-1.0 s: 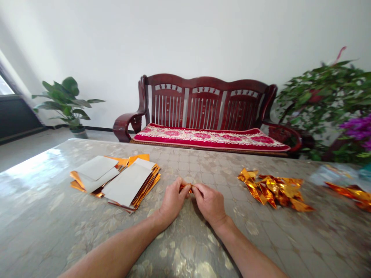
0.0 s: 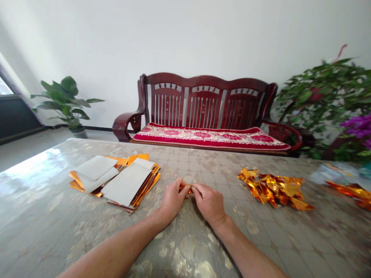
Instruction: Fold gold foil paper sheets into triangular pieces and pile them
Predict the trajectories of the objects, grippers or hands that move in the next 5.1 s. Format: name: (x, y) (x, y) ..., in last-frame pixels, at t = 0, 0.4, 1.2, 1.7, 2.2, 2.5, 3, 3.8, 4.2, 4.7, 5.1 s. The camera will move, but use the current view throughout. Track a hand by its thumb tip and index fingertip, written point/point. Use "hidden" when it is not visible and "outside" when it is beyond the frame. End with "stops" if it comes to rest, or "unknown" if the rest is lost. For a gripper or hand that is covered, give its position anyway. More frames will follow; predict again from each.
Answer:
folded gold foil piece: (188, 189) (187, 188) (188, 183) (190, 185) (191, 183) (190, 184) (189, 183) (189, 183) (191, 180) (244, 163) (262, 176)
left hand: (190, 186)/(188, 191) (189, 184)/(187, 189) (188, 180)/(185, 184) (188, 182)/(186, 186) (187, 181)/(184, 185) (187, 182)/(184, 185) (183, 179)/(184, 180) (182, 180)/(186, 182) (183, 177)/(183, 172) (181, 179)/(182, 172) (182, 181)/(186, 176)
right hand: (195, 187)/(192, 191) (195, 186)/(191, 187) (195, 189)/(191, 183) (195, 187)/(192, 186) (205, 186)/(200, 181) (203, 186)/(196, 185) (203, 184)/(199, 186) (201, 185)/(197, 188) (204, 183)/(200, 185) (252, 170)/(249, 167) (268, 180)/(265, 174)

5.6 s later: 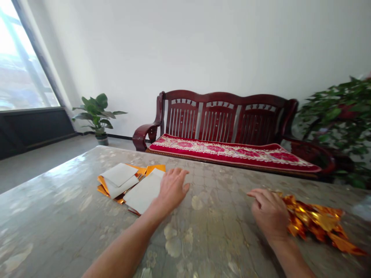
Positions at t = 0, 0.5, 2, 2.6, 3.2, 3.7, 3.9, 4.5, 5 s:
gold foil sheet with white back: (145, 192) (145, 193) (208, 197) stops
left hand: (187, 185)/(188, 175) (165, 191)/(164, 177) (204, 212)/(206, 208) (201, 206)/(199, 209) (200, 206)/(197, 210) (199, 206)/(195, 212) (199, 205)/(193, 210) (198, 203)/(192, 207) (199, 203)/(192, 206)
right hand: (260, 200)/(249, 195) (248, 205)/(239, 203) (219, 210)/(217, 212) (217, 209)/(216, 213) (218, 210)/(219, 215) (219, 209)/(221, 215) stops

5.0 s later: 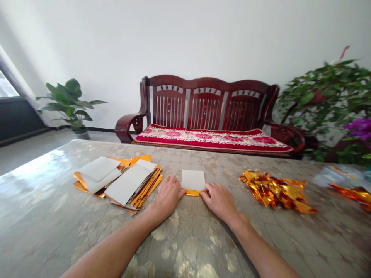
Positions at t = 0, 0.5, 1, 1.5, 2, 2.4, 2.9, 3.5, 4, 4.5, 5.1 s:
gold foil sheet with white back: (193, 182) (193, 182) (193, 182) (193, 181) (193, 182) (193, 182) (179, 185) (183, 192) (196, 185) (193, 182) (193, 183)
left hand: (184, 189)/(178, 191) (184, 189)/(179, 191) (183, 190)/(181, 187) (192, 200)/(192, 200) (187, 201)/(188, 201) (181, 203)/(182, 204) (196, 210)/(193, 207) (203, 212)/(202, 217) (193, 193)/(197, 181) (190, 189)/(193, 187) (185, 188)/(185, 193)
right hand: (204, 191)/(206, 195) (204, 191)/(207, 195) (204, 190)/(208, 193) (201, 191)/(202, 194) (200, 195)/(198, 199) (210, 194)/(205, 199) (211, 188)/(208, 189) (201, 195)/(200, 190) (205, 187)/(204, 189) (202, 190)/(199, 191) (201, 191)/(200, 194)

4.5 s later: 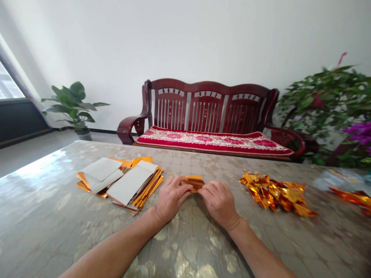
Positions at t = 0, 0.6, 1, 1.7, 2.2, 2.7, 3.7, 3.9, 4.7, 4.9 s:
left hand: (190, 190)/(193, 188) (186, 189)/(185, 194) (185, 189)/(184, 194) (183, 187)/(184, 191) (185, 188)/(183, 189) (184, 189)/(183, 192) (184, 190)/(183, 190) (188, 195)/(188, 196) (182, 206)/(186, 195) (182, 205)/(185, 197)
right hand: (202, 192)/(199, 192) (201, 192)/(200, 196) (199, 192)/(201, 197) (200, 191)/(204, 196) (201, 191)/(206, 198) (201, 193)/(207, 199) (202, 195)/(206, 197) (200, 194)/(201, 192) (208, 198)/(204, 202) (209, 197)/(207, 204)

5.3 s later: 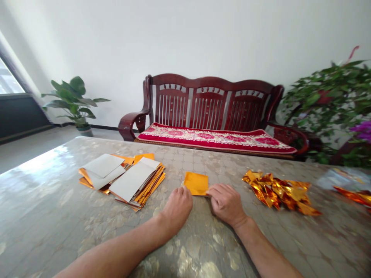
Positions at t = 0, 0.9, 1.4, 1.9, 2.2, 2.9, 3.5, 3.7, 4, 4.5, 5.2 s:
gold foil sheet with white back: (196, 184) (197, 181) (198, 180) (197, 183) (195, 186) (182, 212) (202, 187) (199, 185) (197, 184) stops
left hand: (186, 201)/(188, 199) (185, 185)/(181, 185) (188, 189)/(189, 183) (187, 181)/(187, 184) (186, 177)/(184, 185) (200, 190)/(195, 199) (195, 192)/(201, 183) (191, 187)/(196, 184) (190, 191)/(191, 192) (191, 190)/(188, 195) (190, 188)/(185, 193)
right hand: (212, 194)/(208, 196) (204, 196)/(204, 195) (204, 192)/(204, 194) (208, 186)/(206, 189) (208, 186)/(205, 188) (201, 197)/(197, 197) (210, 187)/(209, 188) (208, 189)/(206, 188) (205, 193)/(204, 197) stops

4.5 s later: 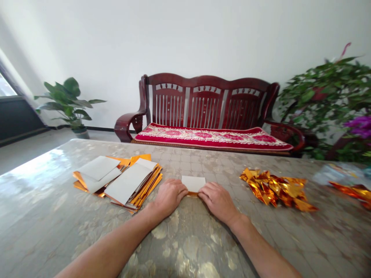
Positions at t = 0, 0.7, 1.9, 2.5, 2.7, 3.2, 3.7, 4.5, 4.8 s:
left hand: (188, 190)/(185, 195) (187, 188)/(183, 193) (186, 187)/(180, 190) (185, 188)/(180, 189) (185, 189)/(183, 185) (190, 202)/(192, 199) stops

